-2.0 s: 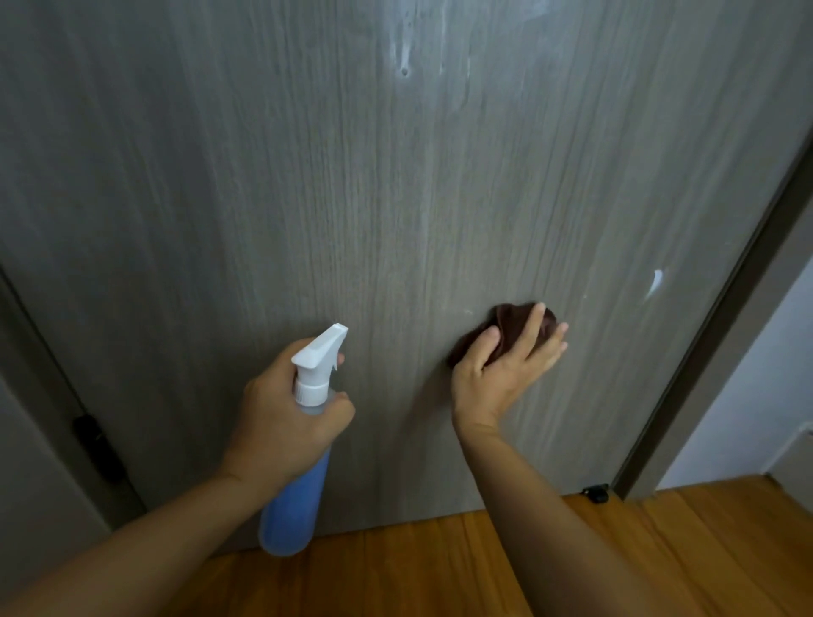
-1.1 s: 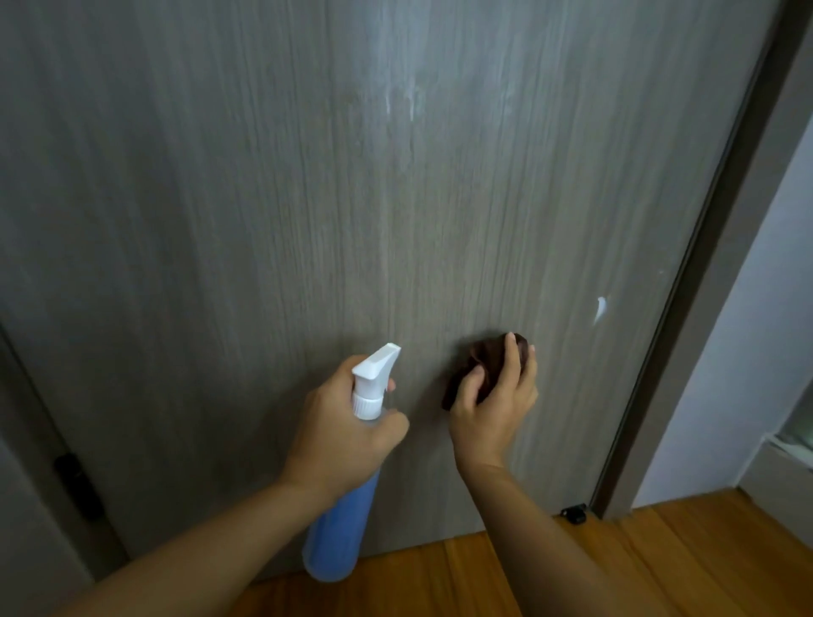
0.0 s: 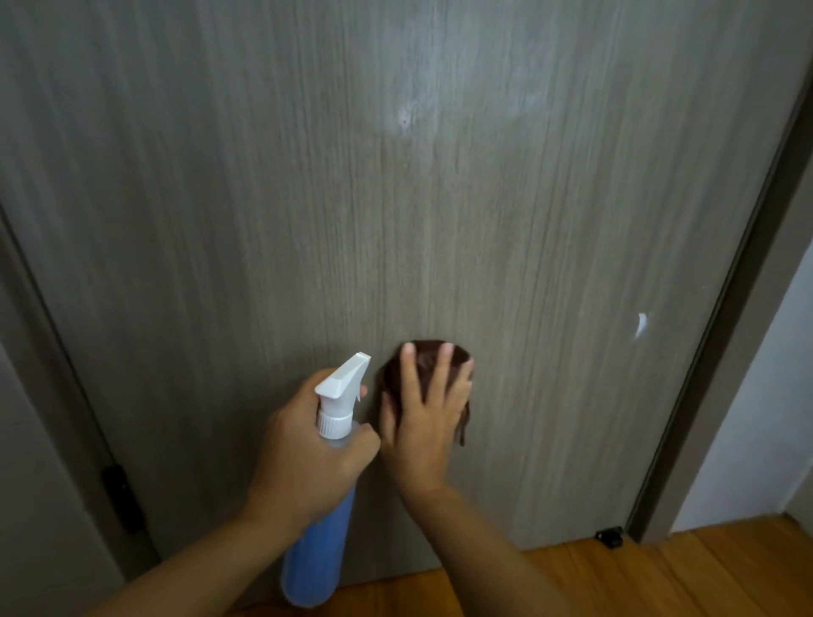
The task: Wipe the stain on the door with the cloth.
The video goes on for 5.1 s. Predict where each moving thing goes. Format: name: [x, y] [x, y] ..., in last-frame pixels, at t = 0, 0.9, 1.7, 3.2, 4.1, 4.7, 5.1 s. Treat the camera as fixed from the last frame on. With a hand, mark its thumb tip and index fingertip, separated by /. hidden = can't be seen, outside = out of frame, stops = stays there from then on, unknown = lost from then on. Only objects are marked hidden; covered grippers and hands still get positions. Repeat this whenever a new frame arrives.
blue spray bottle with white trigger: [325, 486] [315, 481] [289, 453] [220, 272] [435, 94] [674, 121] [690, 177]
dark brown cloth: [426, 378] [536, 336] [470, 310] [414, 79] [621, 38] outside outside
left hand: [368, 434]/[365, 395] [349, 433]/[350, 394] [324, 413]/[319, 358] [243, 167]/[236, 137] outside [760, 27]/[716, 24] [752, 109]/[728, 97]
right hand: [388, 391]/[413, 345] [507, 338]/[543, 305] [439, 323]/[457, 278] [395, 107]/[386, 42] [585, 54]/outside outside outside

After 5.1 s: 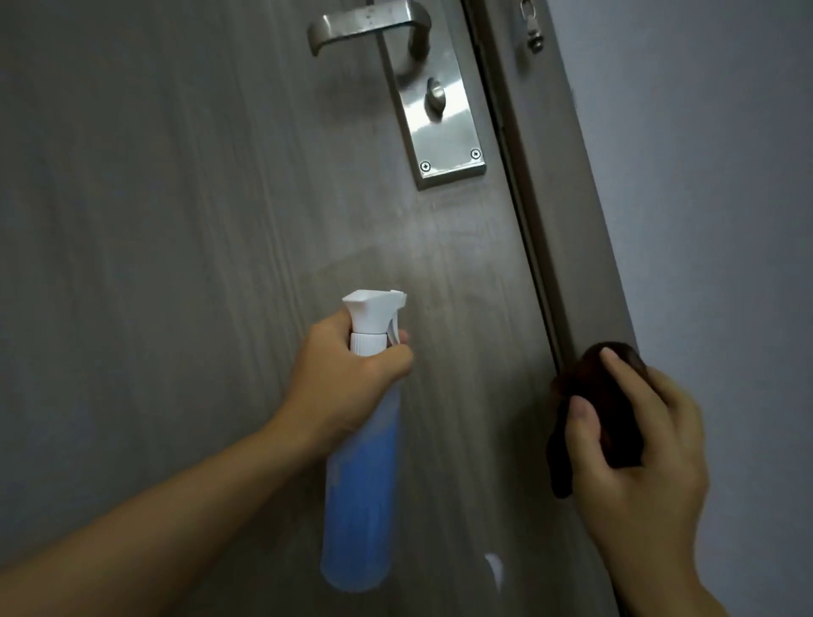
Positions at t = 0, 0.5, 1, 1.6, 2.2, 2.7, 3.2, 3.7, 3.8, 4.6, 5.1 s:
blue spray bottle with white trigger: [365, 440] [402, 538] outside outside outside outside outside outside outside outside outside
dark brown cloth: [600, 411] [600, 419] [655, 505] [635, 512] [554, 437] [538, 470] [525, 435] [564, 600] outside [546, 613] [508, 583]
left hand: [403, 359]/[404, 339] [452, 452]/[452, 421] outside/[465, 608] outside/[494, 582] [462, 552]/[463, 517] [435, 530]/[440, 494] [437, 536]/[435, 510] [437, 598]/[439, 552] [442, 606]/[438, 567] outside/[421, 581] [418, 616]/[421, 568]
right hand: [579, 409]/[607, 356] [578, 409]/[601, 357] [635, 494]/[644, 434] [616, 497]/[626, 443] [537, 433]/[553, 379] [521, 495]/[526, 438] [509, 447]/[513, 395] outside/[552, 564] outside/[559, 581] outside/[532, 557] [489, 613]/[481, 551]

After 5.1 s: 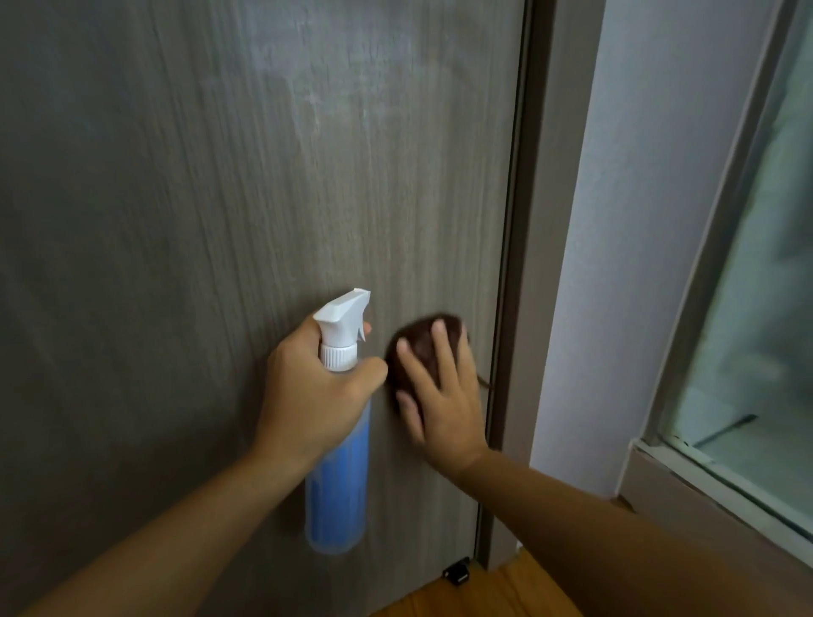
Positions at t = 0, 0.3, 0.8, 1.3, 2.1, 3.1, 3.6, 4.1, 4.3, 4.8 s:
blue spray bottle with white trigger: [338, 426] [338, 431] [342, 427] [346, 438] [340, 433] [295, 454] [303, 462] [299, 459] [297, 452] [293, 465]
dark brown cloth: [426, 359] [456, 322] [444, 379] [446, 279] [454, 259] [453, 388] [437, 435] [421, 401] [419, 387] [427, 379]
left hand: [370, 367]/[370, 334] [369, 374]/[370, 344] [372, 373]/[374, 340] [376, 386]/[376, 357] [369, 378]/[372, 336] [328, 395]/[332, 359] [336, 410]/[342, 371] [330, 405]/[333, 364] [326, 398]/[331, 357] [325, 414]/[322, 387]
right hand: [402, 384]/[408, 334] [438, 323]/[454, 281] [424, 397]/[434, 351] [422, 298]/[439, 251] [426, 276]/[447, 226] [438, 386]/[468, 353] [449, 420]/[478, 408] [398, 400]/[431, 366] [397, 390]/[427, 354] [401, 385]/[427, 348]

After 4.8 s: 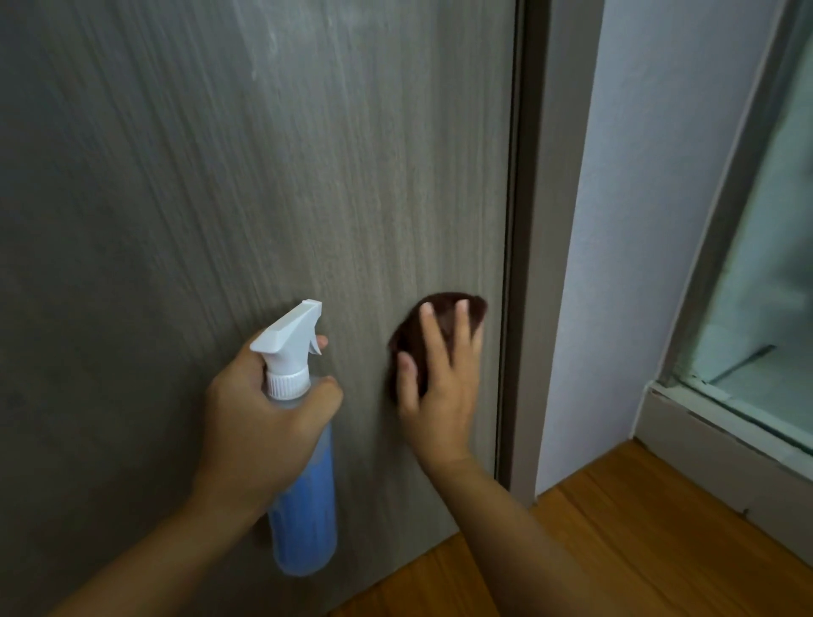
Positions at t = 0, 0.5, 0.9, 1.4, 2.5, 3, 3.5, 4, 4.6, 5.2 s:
blue spray bottle with white trigger: [296, 445] [287, 430] [293, 434] [320, 437] [406, 476] [365, 459] [360, 454] [332, 475] [184, 567] outside
dark brown cloth: [434, 340] [416, 350] [398, 353] [467, 363] [544, 376] [476, 303] [466, 410] [431, 333] [388, 375] [437, 392]
left hand: [324, 387]/[319, 359] [315, 363]/[317, 322] [322, 372]/[322, 330] [347, 377]/[348, 334] [451, 419]/[442, 385] [401, 395]/[401, 364] [391, 394]/[391, 363] [364, 409]/[361, 374] [232, 474]/[219, 436] [125, 589]/[123, 523]
right hand: [407, 348]/[431, 306] [394, 383]/[400, 333] [361, 373]/[379, 323] [441, 371]/[464, 333] [531, 376]/[549, 335] [452, 314]/[472, 275] [460, 406]/[484, 378] [396, 353]/[409, 309] [352, 393]/[378, 344] [428, 387]/[458, 358]

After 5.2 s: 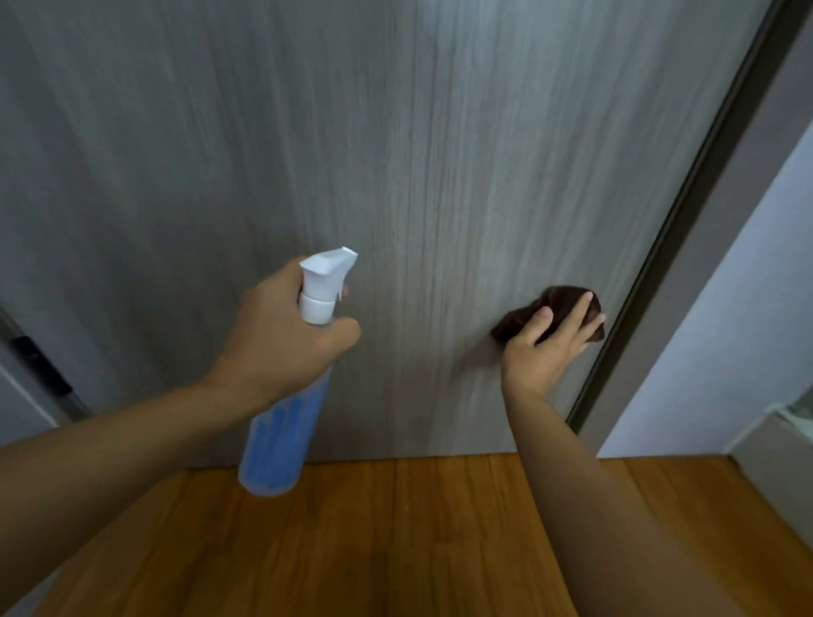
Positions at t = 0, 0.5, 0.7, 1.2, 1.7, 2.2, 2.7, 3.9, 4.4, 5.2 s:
blue spray bottle with white trigger: [299, 379] [378, 435] [390, 429] [353, 406] [318, 419] [234, 412] [201, 417] [138, 397] [89, 428] [26, 449]
dark brown cloth: [551, 317] [535, 355] [533, 357] [447, 356] [508, 334] [419, 295] [329, 310] [141, 182] [125, 253] [39, 238]
left hand: [348, 327]/[345, 297] [440, 400]/[436, 374] [446, 391]/[442, 368] [398, 368]/[400, 342] [361, 383]/[369, 350] [276, 368]/[278, 328] [241, 374]/[222, 333] [151, 353]/[135, 322] [102, 382]/[85, 351] [49, 401]/[17, 365]
right hand: [546, 309]/[581, 296] [538, 347]/[577, 335] [529, 347]/[569, 337] [419, 373]/[438, 337] [484, 331]/[517, 314] [385, 311]/[408, 265] [311, 333]/[294, 294] [140, 223]/[108, 165] [141, 292]/[93, 249] [67, 279]/[14, 235]

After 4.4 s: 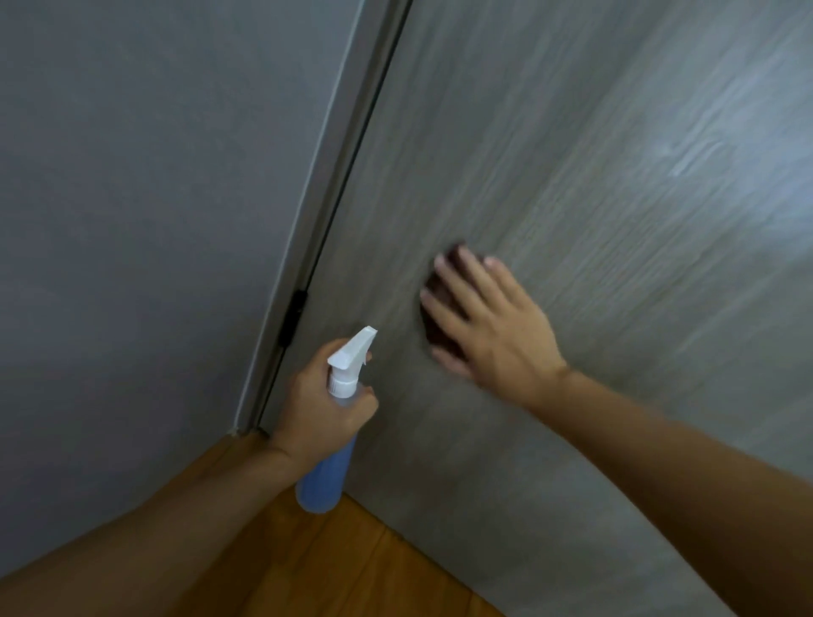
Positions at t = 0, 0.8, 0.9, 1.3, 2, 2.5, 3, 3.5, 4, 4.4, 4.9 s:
blue spray bottle with white trigger: [334, 427] [301, 428] [321, 427] [406, 486] [631, 553] outside outside outside outside hidden hidden
dark brown cloth: [455, 298] [404, 246] [433, 255] [505, 407] [748, 521] outside outside outside outside hidden hidden
left hand: [365, 392]/[367, 354] [337, 393]/[334, 345] [355, 397]/[354, 344] [454, 464]/[449, 404] [695, 549]/[704, 477] outside outside outside outside unknown
right hand: [439, 334]/[436, 279] [394, 287]/[391, 234] [416, 297]/[418, 238] [501, 442]/[488, 392] [706, 536]/[728, 486] [759, 511]/outside outside outside outside unknown

